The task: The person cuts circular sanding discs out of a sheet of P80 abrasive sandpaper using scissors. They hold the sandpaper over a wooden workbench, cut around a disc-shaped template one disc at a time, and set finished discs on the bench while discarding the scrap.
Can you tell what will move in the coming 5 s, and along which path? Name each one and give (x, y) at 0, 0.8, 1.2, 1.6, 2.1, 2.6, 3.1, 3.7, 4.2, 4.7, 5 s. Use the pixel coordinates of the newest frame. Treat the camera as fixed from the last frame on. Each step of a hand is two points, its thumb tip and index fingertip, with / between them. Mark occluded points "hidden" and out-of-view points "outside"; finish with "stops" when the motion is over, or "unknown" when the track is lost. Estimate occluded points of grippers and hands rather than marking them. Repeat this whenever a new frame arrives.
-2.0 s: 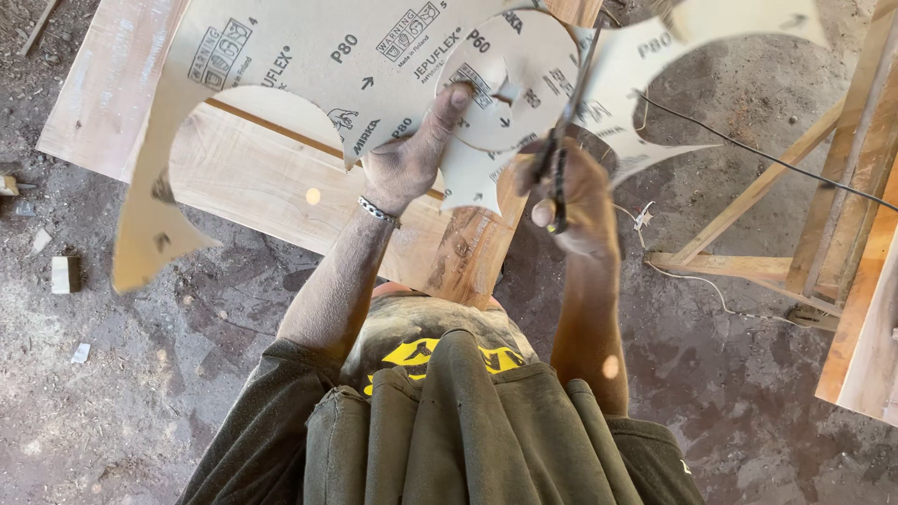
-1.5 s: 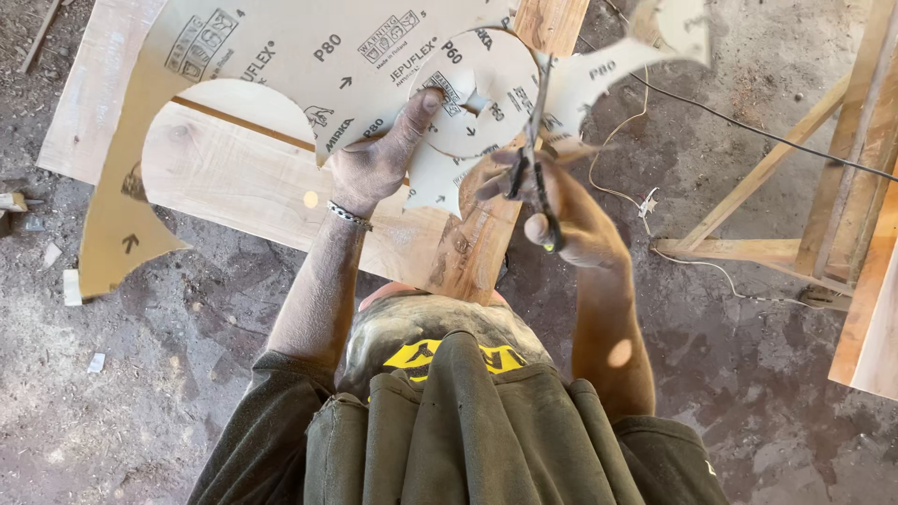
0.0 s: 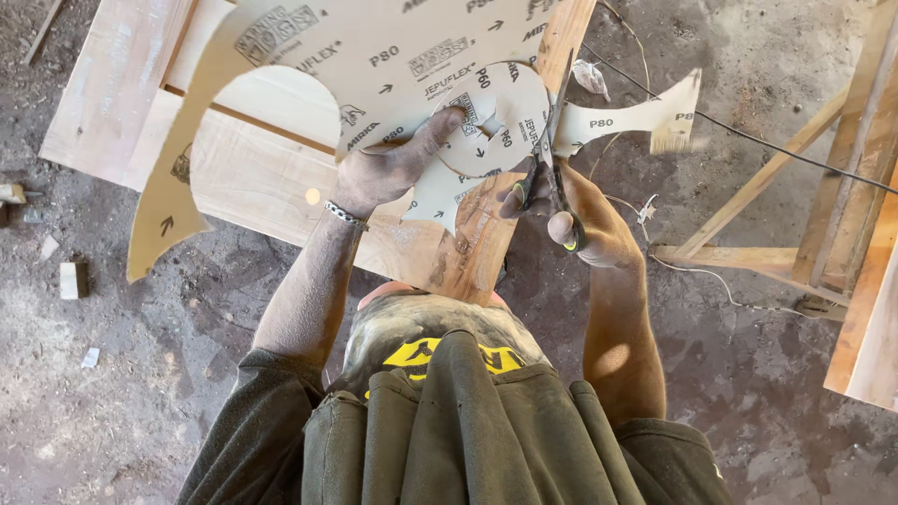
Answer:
scissors with black and yellow handles: (549, 154) (556, 159) (525, 175) (493, 187) (522, 139) (557, 135) (592, 130) (515, 199) (526, 172) (527, 159) (529, 153)
round P60 sanding disc template: (487, 119) (485, 128) (461, 156) (435, 176) (445, 202) (463, 169) (490, 130) (458, 125) (474, 126) (477, 119) (477, 114)
P80 sandpaper sheet: (400, 63) (400, 61) (387, 101) (383, 124) (430, 129) (487, 104) (535, 68) (524, 66) (535, 59) (533, 54) (539, 49)
left hand: (451, 124)/(452, 110) (444, 126)/(439, 114) (427, 153)/(423, 135) (401, 174)/(397, 154) (422, 191)/(417, 169) (380, 178)/(402, 128) (463, 142)/(469, 141) (443, 112)/(436, 97) (459, 112)/(454, 100) (459, 107)/(455, 94) (461, 102)/(456, 91)
right hand: (559, 228)/(514, 171) (550, 237)/(540, 183) (529, 246)/(515, 202) (495, 252)/(485, 219) (477, 183)/(478, 160) (502, 151)/(501, 131) (532, 128)/(539, 112) (508, 253)/(491, 203) (522, 240)/(496, 170) (499, 230)/(499, 170) (492, 225)/(505, 180)

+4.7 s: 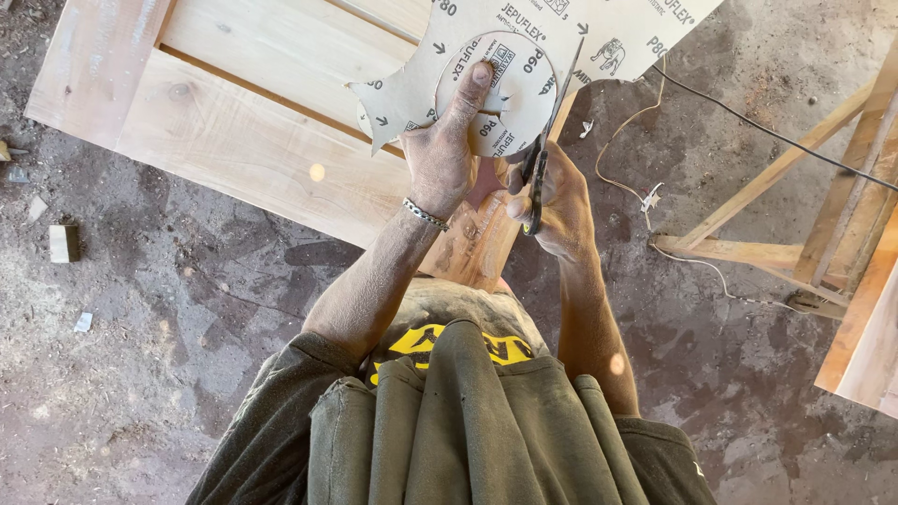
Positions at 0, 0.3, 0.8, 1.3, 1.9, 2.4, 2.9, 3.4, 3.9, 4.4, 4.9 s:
scissors with black and yellow handles: (546, 140) (547, 134) (571, 136) (573, 129) (584, 130) (590, 133) (560, 153) (580, 132) (587, 124) (579, 125) (581, 129)
round P60 sanding disc template: (497, 95) (497, 89) (514, 104) (513, 95) (523, 108) (520, 109) (504, 115) (512, 116) (517, 106) (515, 120) (512, 121)
P80 sandpaper sheet: (561, 28) (568, 23) (600, 50) (610, 46) (634, 61) (628, 68) (601, 70) (618, 53) (620, 40) (600, 53) (596, 58)
left hand: (480, 81)/(475, 67) (483, 76)/(476, 63) (505, 85)/(501, 77) (511, 79)/(506, 71) (530, 92)/(525, 86) (528, 90)/(522, 78) (518, 97)/(509, 92) (528, 95)/(520, 83) (529, 83)/(524, 70) (532, 94)/(523, 81) (530, 97)/(521, 75)
right hand: (514, 211)/(514, 150) (505, 206)/(520, 161) (544, 210)/(537, 153) (537, 207)/(547, 157) (567, 210)/(558, 148) (569, 209)/(578, 134) (573, 224)/(539, 161) (613, 206)/(568, 141) (581, 203)/(565, 139) (582, 198)/(566, 136) (571, 205)/(570, 141)

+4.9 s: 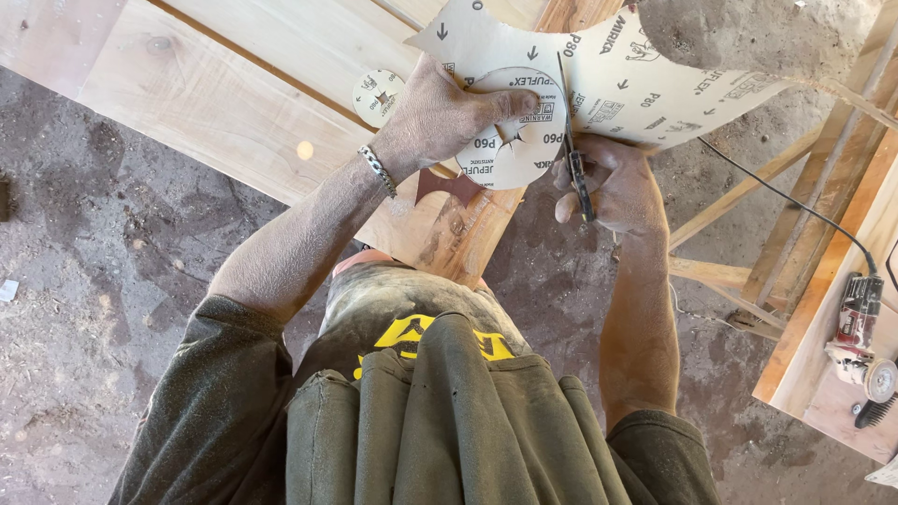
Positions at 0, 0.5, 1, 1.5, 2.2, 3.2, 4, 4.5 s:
scissors with black and yellow handles: (571, 143) (572, 152) (576, 161) (574, 166) (571, 191) (652, 111) (521, 191) (561, 139)
round P60 sanding disc template: (509, 128) (508, 142) (510, 156) (506, 166) (484, 165) (534, 129) (485, 81) (508, 104)
P80 sandpaper sheet: (596, 77) (582, 89) (574, 103) (559, 105) (544, 110) (593, 68) (555, 73) (584, 62)
left hand: (531, 106)/(523, 83) (531, 124)/(531, 98) (534, 142)/(532, 102) (531, 157)/(534, 110) (508, 153)/(508, 100) (504, 123)/(518, 95) (502, 64)/(494, 54) (525, 85)/(516, 79)
right hand: (555, 215)/(558, 153) (567, 221)/(558, 164) (581, 231)/(572, 184) (576, 235)/(575, 183) (578, 248)/(571, 200) (574, 141)/(593, 118) (512, 250)/(500, 202) (557, 209)/(534, 141)

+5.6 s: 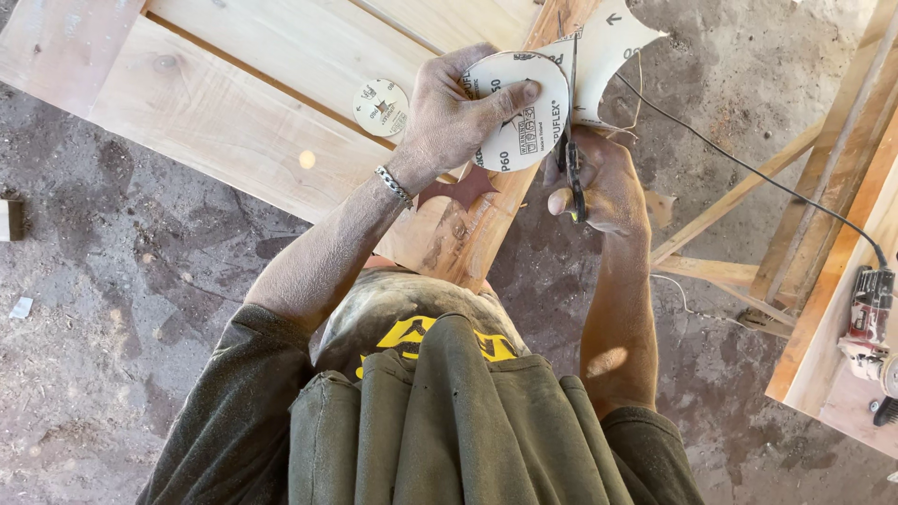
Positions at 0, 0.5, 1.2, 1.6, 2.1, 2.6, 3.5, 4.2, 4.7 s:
scissors with black and yellow handles: (570, 135) (573, 139) (577, 135) (573, 146) (541, 145) (508, 152) (488, 207) (478, 207) (475, 204)
round P60 sanding disc template: (514, 111) (515, 120) (515, 122) (515, 140) (476, 151) (451, 173) (452, 146) stops
P80 sandpaper sheet: (596, 59) (607, 79) (608, 92) (603, 123) (550, 142) (504, 121) (342, 163) stops
left hand: (535, 92)/(525, 90) (536, 103)/(529, 95) (538, 111)/(536, 94) (538, 133)/(537, 117) (494, 145)/(494, 128) (466, 167)/(466, 145) (435, 128)/(444, 125) stops
right hand: (544, 202)/(550, 150) (560, 212)/(556, 151) (566, 209)/(567, 159) (574, 221)/(558, 152) (540, 213)/(540, 159) (513, 204)/(513, 174) (511, 234)/(469, 222) (516, 229)/(451, 231) (514, 225)/(449, 229)

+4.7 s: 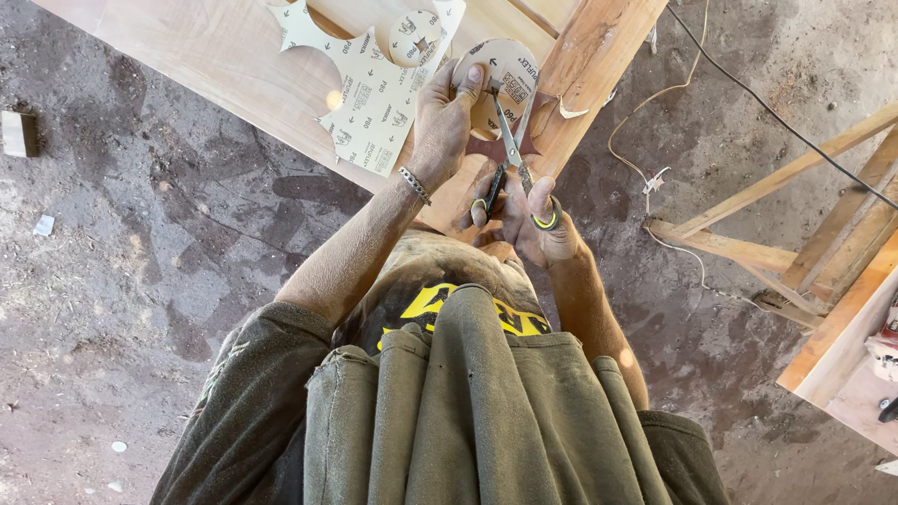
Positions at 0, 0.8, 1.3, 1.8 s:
scissors with black and yellow handles: (514, 157) (503, 157) (496, 158) (490, 157)
round P60 sanding disc template: (495, 87) (487, 94) (478, 96) (471, 101)
left hand: (479, 63)/(489, 61) (472, 72)/(479, 68) (461, 72)/(465, 63) (460, 81)/(465, 72)
right hand: (556, 185)/(480, 181) (541, 181)/(473, 181) (530, 178)/(473, 188) (517, 171)/(471, 186)

